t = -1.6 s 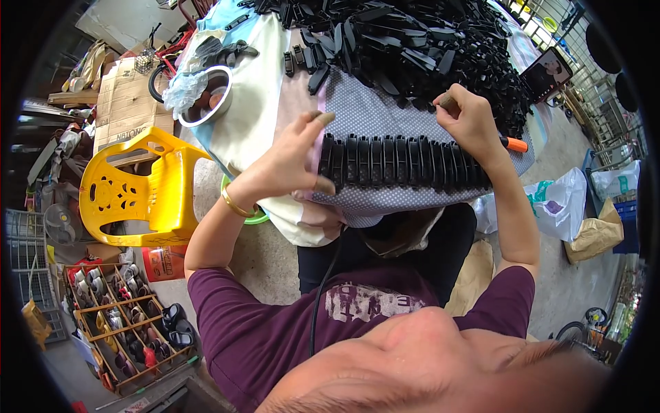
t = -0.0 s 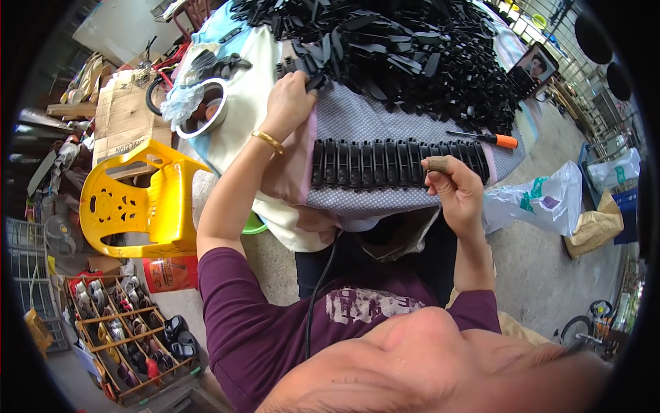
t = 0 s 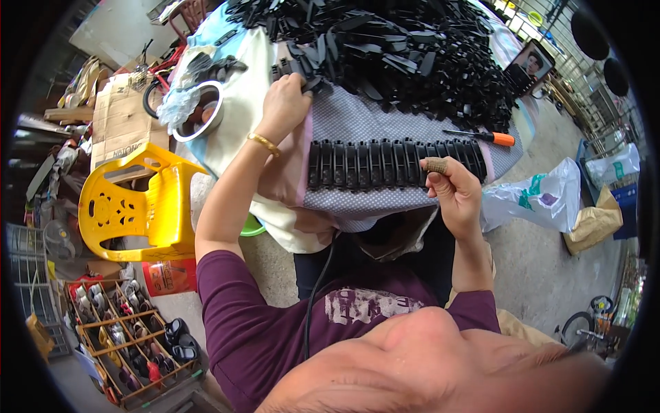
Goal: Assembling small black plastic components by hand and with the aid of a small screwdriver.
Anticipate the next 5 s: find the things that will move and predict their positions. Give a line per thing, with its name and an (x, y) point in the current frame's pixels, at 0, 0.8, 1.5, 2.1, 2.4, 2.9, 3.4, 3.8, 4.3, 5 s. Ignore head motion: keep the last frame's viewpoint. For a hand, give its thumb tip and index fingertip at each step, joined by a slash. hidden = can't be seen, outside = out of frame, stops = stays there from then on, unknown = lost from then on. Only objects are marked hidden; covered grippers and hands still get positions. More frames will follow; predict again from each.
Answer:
black plastic hair clip: (311, 83) (385, 152) (378, 160) (303, 156) stops
black plastic hair clip: (276, 71) (276, 71) (276, 71) (276, 71) (276, 71) (276, 68) (343, 131) (360, 145) (354, 149) (284, 155)
small black plastic insert: (424, 168) (399, 142) (384, 141) hidden hidden hidden hidden hidden hidden hidden
small black plastic insert: hidden hidden hidden (399, 104) (400, 104) (407, 118) (370, 122) (367, 127) (360, 131) hidden
left hand: (308, 92)/(299, 81) (374, 153)/(392, 137) (370, 166)/(376, 135) (296, 156)/(301, 133) (299, 149)/(305, 126) (277, 79)/(267, 71) (349, 141)/(353, 110) (357, 145)/(369, 126) (358, 144)/(366, 122) (283, 143)/(290, 131)
right hand: (428, 175)/(422, 163) (404, 147)/(408, 139) (382, 176)/(388, 146) (404, 110)/(407, 104) (409, 108)/(413, 107) (418, 122)/(416, 116) (387, 127)/(386, 118) (379, 138)/(380, 128) (372, 157)/(369, 134) (409, 110)/(404, 102)

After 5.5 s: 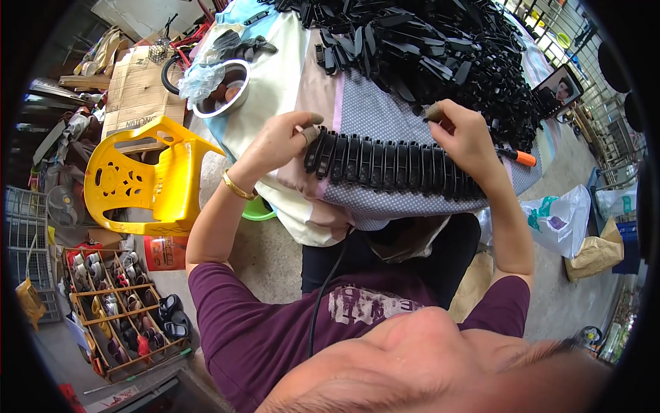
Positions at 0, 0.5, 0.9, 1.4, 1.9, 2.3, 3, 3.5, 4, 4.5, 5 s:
black plastic hair clip: (320, 55) (315, 58) (321, 58) (313, 55) (397, 143) (411, 151) (360, 125) (292, 138) (302, 147) stops
black plastic hair clip: hidden hidden hidden hidden hidden hidden hidden (327, 62) (327, 62) (331, 64) (322, 46)
small black plastic insert: (425, 116) (350, 346) (374, 325) (409, 212) (420, 136) (419, 136) hidden hidden hidden hidden hidden
small black plastic insert: hidden hidden hidden hidden hidden hidden hidden hidden (418, 110) (451, 119) (502, 145)
left hand: (312, 131)/(317, 116) (305, 58)/(313, 45) (304, 60)/(323, 47) (313, 58)/(311, 47) (385, 120)/(404, 114) (401, 147)/(410, 126) (349, 129)/(346, 94) (287, 126)/(297, 114) (295, 132)/(307, 122) (319, 65)/(332, 49) (312, 47)/(318, 40)
right hand: (432, 127)/(432, 118) (361, 347)/(348, 337) (382, 324)/(370, 317) (409, 220)/(407, 206) (424, 147)/(430, 139) (425, 149)/(432, 149) (420, 163)/(419, 136) (413, 111)/(418, 105) (418, 116)/(424, 109) (452, 123)/(441, 110) (509, 147)/(503, 133)

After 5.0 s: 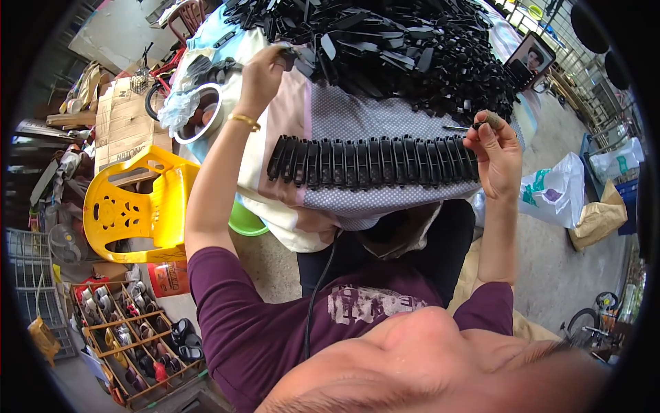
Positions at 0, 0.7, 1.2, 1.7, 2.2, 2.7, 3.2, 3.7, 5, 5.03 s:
orange-handled screwdriver: (459, 128) (459, 128) (459, 128) (459, 128) (459, 128) (459, 128) (459, 128) (490, 131) (505, 128) (504, 128)
black plastic hair clip: (287, 58) (371, 141) (401, 179) (391, 177) (393, 177) (403, 179) (501, 153) (493, 160) stops
small black plastic insert: (476, 126) (405, 156) (413, 150) (406, 148) (397, 155) hidden hidden hidden hidden hidden
left hand: (279, 60)/(284, 52) (361, 140)/(355, 117) (387, 211)/(393, 169) (380, 171)/(391, 146) (383, 173)/(391, 147) (394, 180)/(401, 153) (432, 194)/(442, 162) (190, 306)/(187, 236) (533, 106)/(521, 106) (532, 107)/(520, 107)
right hand: (484, 126)/(476, 113) (413, 163)/(412, 149) (420, 153)/(419, 145) (410, 155)/(414, 147) (404, 164)/(406, 154) (401, 202)/(409, 160) (495, 157)/(500, 142) (500, 136)/(498, 126) (504, 103)/(496, 112) (504, 103)/(496, 115)

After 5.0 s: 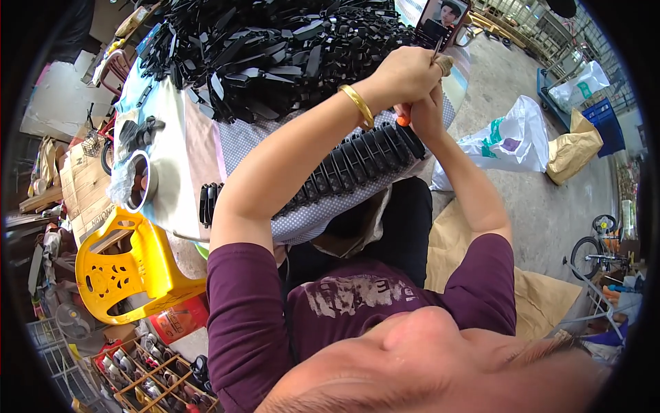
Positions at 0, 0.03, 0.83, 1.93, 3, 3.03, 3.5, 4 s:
orange-handled screwdriver: (406, 106) (405, 106) (390, 110) (367, 125) (351, 126) (350, 127) (343, 130) (331, 137)
left hand: (446, 65)/(435, 68) (445, 66)/(434, 70) (431, 59)/(422, 63) (409, 66)/(412, 71) (393, 65)/(397, 71) (394, 65)/(397, 71) (390, 69)/(396, 76) (372, 71)/(377, 78)
right hand: (408, 74)/(401, 87) (408, 74)/(403, 90) (392, 79)/(383, 83) (376, 92)/(369, 98) (356, 92)/(350, 102) (354, 93)/(348, 102) (355, 93)/(348, 105) (337, 99)/(331, 111)

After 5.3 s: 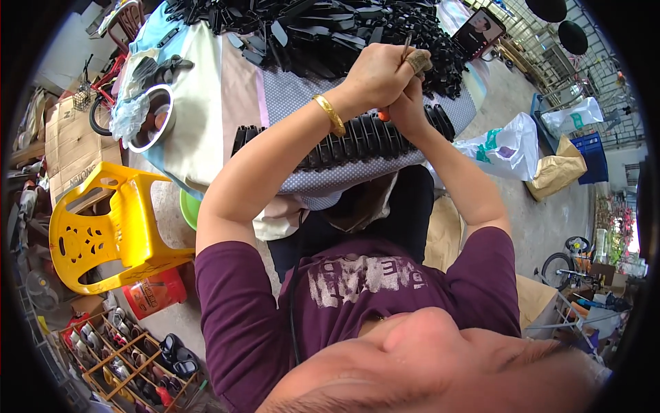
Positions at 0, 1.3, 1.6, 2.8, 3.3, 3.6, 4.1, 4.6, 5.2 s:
orange-handled screwdriver: (386, 109) (369, 107) (358, 51) (344, 117) (343, 117) (334, 117) (320, 123) (312, 118) (301, 122)
left hand: (415, 56)/(420, 65) (377, 54)/(386, 59) (368, 54)/(382, 56) (360, 58)/(368, 58) (355, 58)/(362, 55) (347, 54)/(354, 57) (334, 58)/(343, 59) (321, 54)/(331, 56) (312, 55)/(323, 57)
right hand: (380, 76)/(373, 78) (353, 75)/(350, 90) (347, 78)/(343, 86) (328, 83)/(326, 89) (328, 79)/(325, 90) (325, 76)/(322, 82) (306, 84)/(304, 99) (293, 85)/(296, 103) (283, 89)/(286, 105)

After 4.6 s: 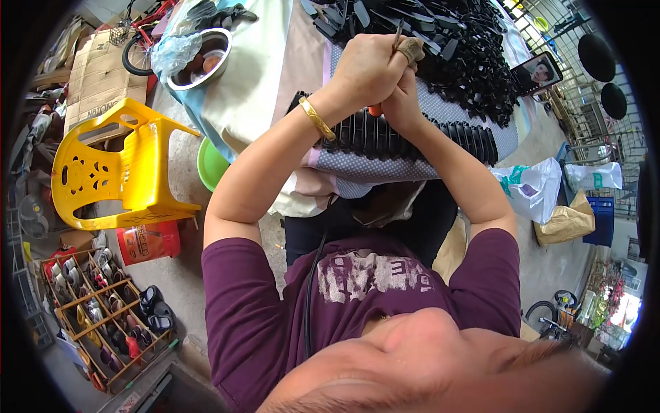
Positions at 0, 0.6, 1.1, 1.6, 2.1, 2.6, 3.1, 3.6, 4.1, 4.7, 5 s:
orange-handled screwdriver: (377, 105) (366, 106) (360, 103) (349, 104) (334, 104) (329, 97) (321, 99) (309, 95) (298, 94) (297, 23) (299, 64)
left hand: (404, 47)/(410, 52) (396, 45)/(403, 50) (386, 43)/(391, 47) (370, 41)/(381, 42) (348, 43)/(366, 45) (343, 35)/(359, 42) (341, 34)/(352, 40) (324, 30)/(337, 38) (313, 27)/(325, 31) (249, 31)/(257, 19) (339, 141)/(322, 92)
right hand: (368, 68)/(365, 86) (357, 68)/(355, 85) (351, 60)/(346, 76) (339, 61)/(335, 77) (321, 65)/(319, 85) (313, 59)/(312, 80) (308, 58)/(306, 77) (293, 56)/(293, 72) (282, 54)/(282, 73) (282, 40)/(288, 32) (396, 91)/(400, 67)

